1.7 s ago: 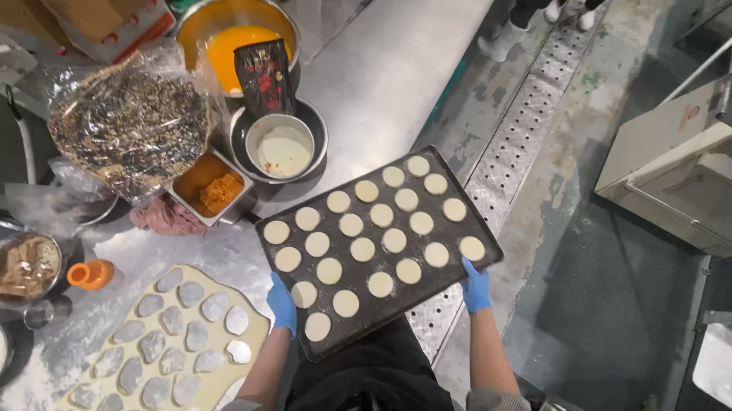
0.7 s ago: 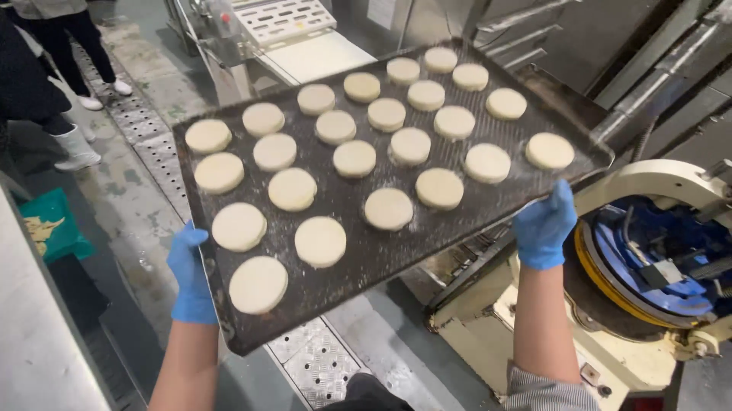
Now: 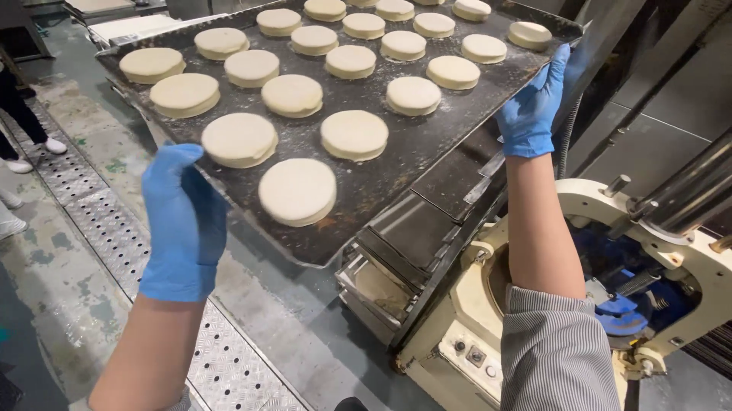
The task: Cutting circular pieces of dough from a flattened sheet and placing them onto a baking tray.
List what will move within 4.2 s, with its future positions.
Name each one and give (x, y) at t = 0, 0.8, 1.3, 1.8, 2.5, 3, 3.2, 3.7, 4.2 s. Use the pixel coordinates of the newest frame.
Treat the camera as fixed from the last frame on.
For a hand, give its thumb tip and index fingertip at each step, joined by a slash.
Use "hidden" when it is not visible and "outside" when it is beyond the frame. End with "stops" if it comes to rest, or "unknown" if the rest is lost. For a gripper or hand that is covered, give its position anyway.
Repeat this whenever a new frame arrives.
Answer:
baking tray of dough rounds: (337, 108) (553, 13) hidden hidden hidden hidden hidden hidden hidden
left hand: (187, 147)/(182, 154) (352, 131)/(351, 130) (230, 331)/(247, 324) outside unknown
right hand: (563, 50)/(530, 27) (552, 16)/(533, 9) unknown

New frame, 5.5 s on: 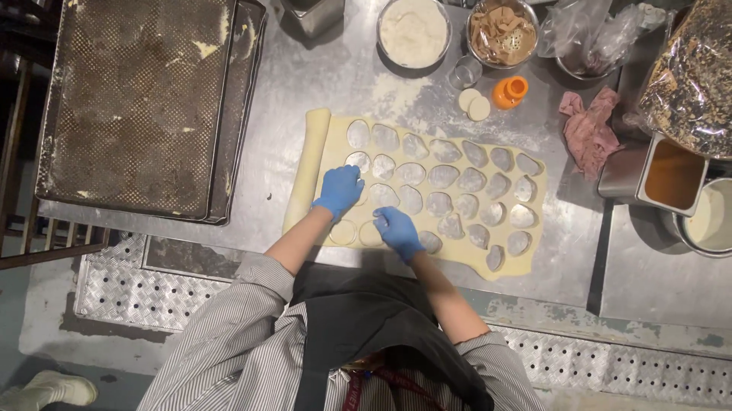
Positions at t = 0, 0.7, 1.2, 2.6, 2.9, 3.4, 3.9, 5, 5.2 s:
dough sheet: (414, 192) (414, 192) (414, 192) (414, 192) (415, 184) (408, 191) (322, 185) (316, 175) (315, 179)
dough scraps with holes: hidden hidden hidden hidden hidden hidden (452, 184) (478, 210) (474, 210)
stack of dough rounds: hidden (353, 193) (367, 203) (438, 70) stops
dough round: hidden hidden hidden (416, 115) (443, 92) stops
left hand: (363, 181)/(356, 176) (358, 193)/(355, 184) (355, 203)/(355, 196) (328, 171)/(324, 155) (341, 152)/(335, 129) (355, 176)/(356, 138) (354, 171)/(353, 152) (362, 230)/(358, 206) (358, 223)/(356, 204)
right hand: (378, 220)/(380, 210) (364, 235)/(369, 220) (366, 216)/(371, 207) (415, 134)/(422, 121) (364, 149)/(366, 106) (356, 170)/(360, 152) (364, 220)/(363, 201) (466, 209)/(499, 200) (461, 212)/(482, 202)

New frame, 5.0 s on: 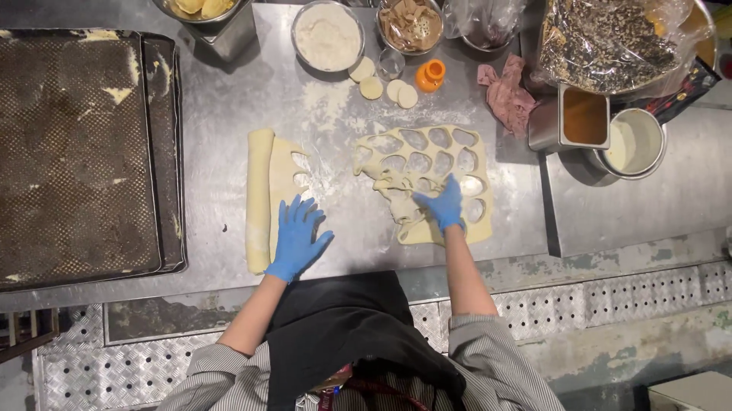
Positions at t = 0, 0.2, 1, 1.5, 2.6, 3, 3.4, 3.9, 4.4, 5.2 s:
dough sheet: (272, 196) (271, 201) (273, 201) (285, 204) (283, 194) (283, 194) (283, 194) (283, 194) (283, 194) (281, 204)
dough scraps with holes: (426, 183) (425, 186) (448, 158) (467, 107) (467, 96) stops
left hand: (330, 235)/(320, 214) (324, 229)/(317, 212) (293, 217)/(289, 203) (297, 203)/(294, 187) (265, 205)/(258, 192) (263, 213)/(257, 201) (257, 216)/(252, 203) (252, 238)/(247, 225) (290, 198)/(289, 186) (273, 177)/(242, 162)
right hand: (421, 190)/(447, 173) (419, 196)/(435, 181) (435, 181)/(466, 156) (449, 127)/(476, 101) (332, 79)/(332, 78) (382, 159)/(371, 151) (327, 129)/(316, 105) (362, 214)/(341, 204) (402, 183)/(429, 168) (427, 193)/(455, 184)

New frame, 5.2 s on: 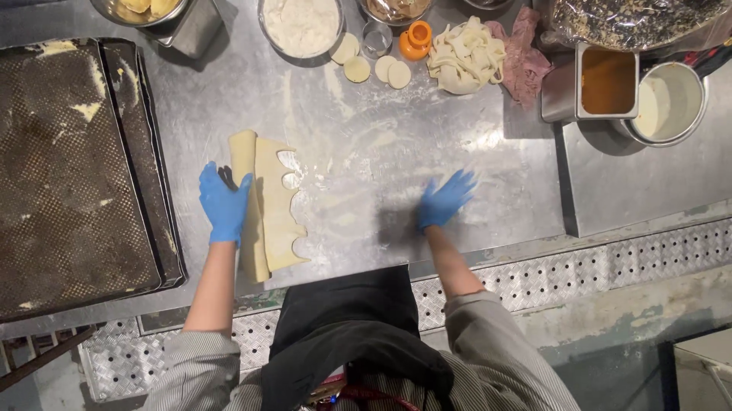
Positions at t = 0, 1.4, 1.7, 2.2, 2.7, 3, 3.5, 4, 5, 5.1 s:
dough sheet: (263, 205) (431, 154) (400, 173) (394, 175) (399, 184) (387, 184) (383, 182) (392, 180) stops
left hand: (250, 179)/(215, 166) (396, 133)/(388, 122) (406, 166)/(409, 143) (357, 176)/(330, 155) (394, 168)/(392, 140) (381, 191)/(364, 162) (356, 174)/(330, 152) (374, 221)/(352, 204) (361, 232)/(343, 207) (360, 231)/(341, 206)
right hand: (422, 179)/(452, 168) (411, 215)/(420, 195) (414, 208)/(419, 191) (355, 241)/(350, 217) (415, 214)/(423, 188) (405, 214)/(415, 185) (362, 125)/(356, 110) (297, 68)/(290, 59) (373, 247)/(369, 213) (385, 235)/(388, 200)

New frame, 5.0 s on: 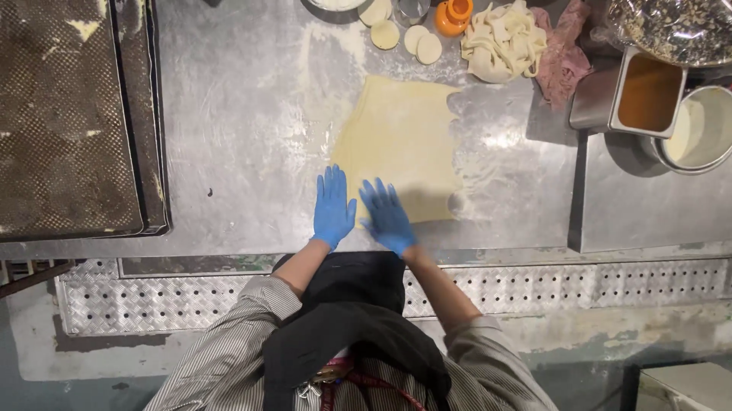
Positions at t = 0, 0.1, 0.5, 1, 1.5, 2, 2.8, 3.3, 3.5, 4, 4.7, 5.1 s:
metal ring cutter: (412, 8) (412, 8) (412, 8) (412, 8) (419, 1) (487, 66) hidden hidden hidden (420, 94) stops
left hand: (355, 201)/(341, 171) (355, 199)/(338, 169) (350, 204)/(334, 173) (351, 198)/(337, 169) (360, 176)/(328, 155) (456, 160)/(455, 130) (469, 92)/(468, 62) (481, 102)/(455, 98) (464, 86)/(461, 75) (412, 122)/(400, 82) (452, 116)/(432, 109) (420, 109)/(414, 86)
right hand: (365, 218)/(367, 183) (379, 208)/(389, 172) (341, 169)/(343, 134) (420, 164)/(425, 128) (420, 17)/(422, 11) (480, 89)/(483, 83) (431, 87)/(441, 63) (397, 102)/(423, 55) (410, 87)/(425, 70) (412, 114)/(436, 74) (377, 110)/(393, 68) (418, 94)/(432, 76)

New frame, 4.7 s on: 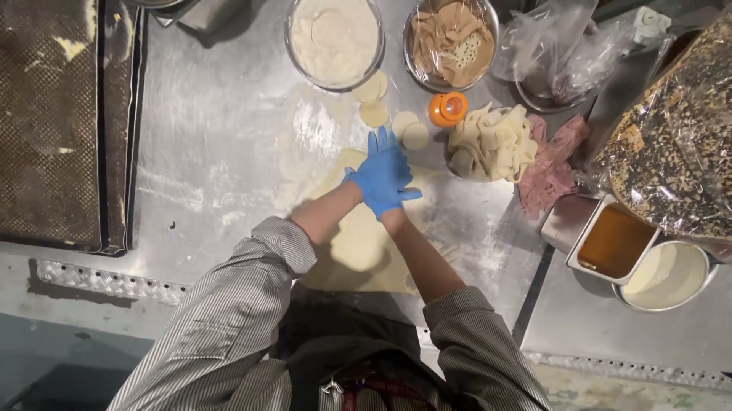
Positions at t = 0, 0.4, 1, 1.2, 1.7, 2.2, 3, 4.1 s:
metal ring cutter: (386, 164) (390, 160) (398, 206) (393, 205) (381, 204) (369, 203) hidden hidden
left hand: (413, 195)/(397, 179) (382, 183)/(379, 159) (409, 216)/(402, 175) (431, 234)/(428, 208) (422, 212)/(418, 195) (372, 215)/(363, 183) (411, 212)/(393, 199) (422, 267)/(416, 238)
right hand: (345, 163)/(370, 126) (389, 158)/(407, 142) (409, 197)/(426, 178) (373, 191)/(398, 164) (381, 191)/(394, 175) (369, 209)/(387, 188) (347, 187)/(366, 152) (368, 225)/(391, 195)

